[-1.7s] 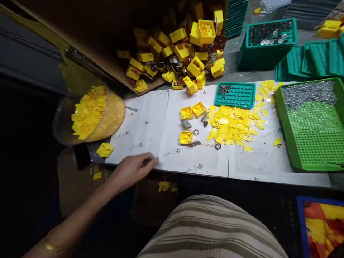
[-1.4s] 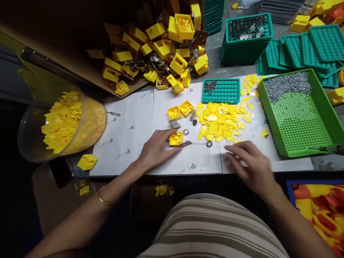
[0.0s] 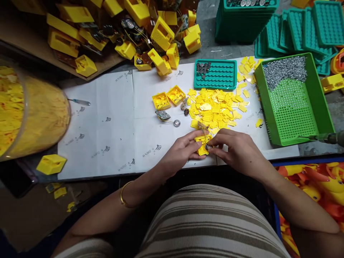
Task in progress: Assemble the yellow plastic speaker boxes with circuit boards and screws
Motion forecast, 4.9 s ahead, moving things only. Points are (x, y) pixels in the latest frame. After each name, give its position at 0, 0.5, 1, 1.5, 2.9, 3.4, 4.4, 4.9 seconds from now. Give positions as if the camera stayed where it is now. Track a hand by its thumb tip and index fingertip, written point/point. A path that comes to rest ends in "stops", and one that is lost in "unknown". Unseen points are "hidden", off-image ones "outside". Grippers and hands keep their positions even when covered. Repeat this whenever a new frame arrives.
yellow speaker box with wired circuit board: (203, 145) (202, 143) (203, 153) (199, 156) (200, 149) (201, 150) (203, 153) (203, 148)
left hand: (205, 142)/(208, 133) (208, 152)/(209, 135) (212, 161)/(214, 148) (213, 154)/(212, 153) (199, 158)/(208, 135) (200, 158)/(209, 136) (207, 159)/(208, 139) (206, 149)/(208, 136)
right hand: (210, 149)/(210, 148) (211, 151)/(209, 152) (213, 138)/(209, 132) (214, 139)/(216, 140) (215, 163)/(203, 160) (212, 169)/(202, 164) (211, 155)/(205, 155) (217, 149)/(212, 142)

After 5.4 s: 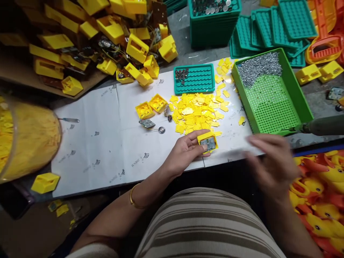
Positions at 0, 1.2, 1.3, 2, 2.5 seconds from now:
yellow speaker box with wired circuit board: (207, 143) (221, 132) (228, 133) (240, 136) (241, 135)
gray electric screwdriver: (325, 126) outside outside outside outside
left hand: (210, 146)/(209, 131) (223, 133)/(223, 123) (230, 134)/(230, 124) (244, 135)/(241, 128) (246, 135)/(241, 128)

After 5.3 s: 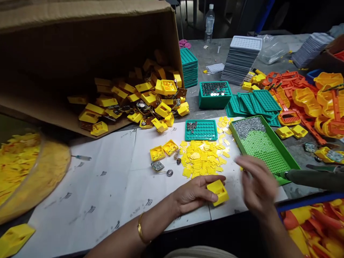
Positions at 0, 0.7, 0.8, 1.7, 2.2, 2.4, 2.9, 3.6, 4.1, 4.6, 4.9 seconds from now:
yellow speaker box with wired circuit board: (217, 192) (201, 177) (201, 176) (189, 161) (188, 160) (190, 161) (188, 160) (186, 156) (183, 157) (188, 159) (181, 155)
left hand: (217, 201)/(224, 180) (204, 176)/(205, 166) (204, 176)/(205, 165) (188, 158)/(192, 152) (190, 159)/(192, 152) (190, 159)/(193, 152) (191, 159)/(193, 152) (186, 155)/(189, 150) (188, 156)/(190, 151) (190, 162)/(193, 153) (181, 152)/(186, 148)
right hand: (224, 155)/(218, 147) (196, 134)/(196, 135) (194, 133)/(194, 132) (196, 151)/(196, 151) (197, 157)/(196, 159) (198, 156)/(194, 156) (194, 155)/(195, 155) (194, 141)/(194, 141) (192, 157)/(194, 159) (190, 163)/(191, 153) (189, 154)/(189, 146)

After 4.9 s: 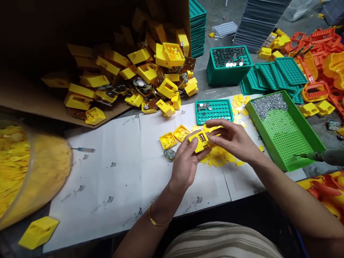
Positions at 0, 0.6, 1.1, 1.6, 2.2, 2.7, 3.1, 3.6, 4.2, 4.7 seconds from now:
yellow speaker box with wired circuit board: (199, 140) (201, 141) (214, 149) (220, 151) (218, 154) (220, 159) (258, 167) stops
gray electric screwdriver: (332, 156) (332, 156) (332, 156) (332, 156) (332, 156) outside outside outside outside outside
small flat yellow battery cover: hidden hidden hidden (234, 147) (220, 152) (222, 159) (261, 168) stops
left hand: (199, 137)/(202, 132) (199, 137)/(205, 131) (218, 151)/(211, 142) (218, 152)/(218, 142) (218, 149)/(220, 145) (223, 154)/(219, 149) (262, 165)/(256, 159) (268, 164)/(258, 159) (263, 162)/(256, 157) (262, 163)/(257, 159)
right hand: (210, 139)/(208, 130) (205, 150)/(204, 144) (245, 138)/(242, 135) (240, 144)/(236, 142) (220, 152)/(218, 151) unknown

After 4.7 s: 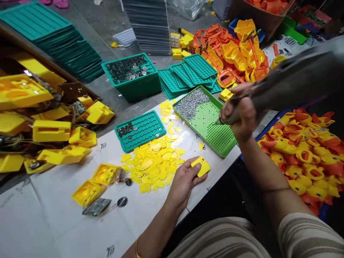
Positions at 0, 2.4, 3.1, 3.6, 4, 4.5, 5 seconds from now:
yellow speaker box with wired circuit board: (89, 193) (88, 193) (90, 225) (101, 243) (129, 218) (136, 211) (137, 219)
left hand: (202, 163)/(201, 157) (91, 197)/(89, 178) (89, 222)/(89, 209) (100, 227)/(112, 225) (118, 211)/(129, 203) (123, 215)/(132, 201) (144, 229)/(138, 208)
right hand: (244, 100)/(238, 94) (158, 208)/(148, 202) (134, 211)/(135, 210) (136, 195)/(136, 190) (138, 221)/(138, 216) (143, 216)/(145, 213) (156, 202)/(137, 192)

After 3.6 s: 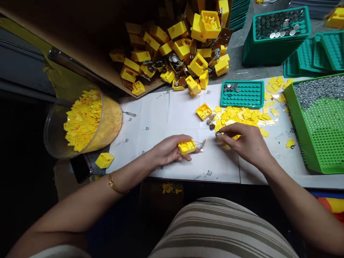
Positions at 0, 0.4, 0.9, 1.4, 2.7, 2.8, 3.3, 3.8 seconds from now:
yellow speaker box with wired circuit board: (187, 147) (211, 147) (218, 147) (222, 151) (222, 152) (222, 152) (222, 156) (221, 158)
left hand: (192, 139)/(195, 143) (206, 137)/(213, 138) (216, 141)/(217, 138) (226, 160)/(221, 145) (218, 150)/(224, 143) (220, 152)/(224, 143) (222, 164)/(226, 145) (219, 163)/(227, 148)
right hand: (218, 137)/(217, 134) (217, 153)/(217, 150) (217, 153)/(219, 152) (240, 151)/(234, 133) (231, 165)/(223, 166) (231, 166)/(221, 166) (234, 170)/(228, 167) (236, 178)/(221, 169)

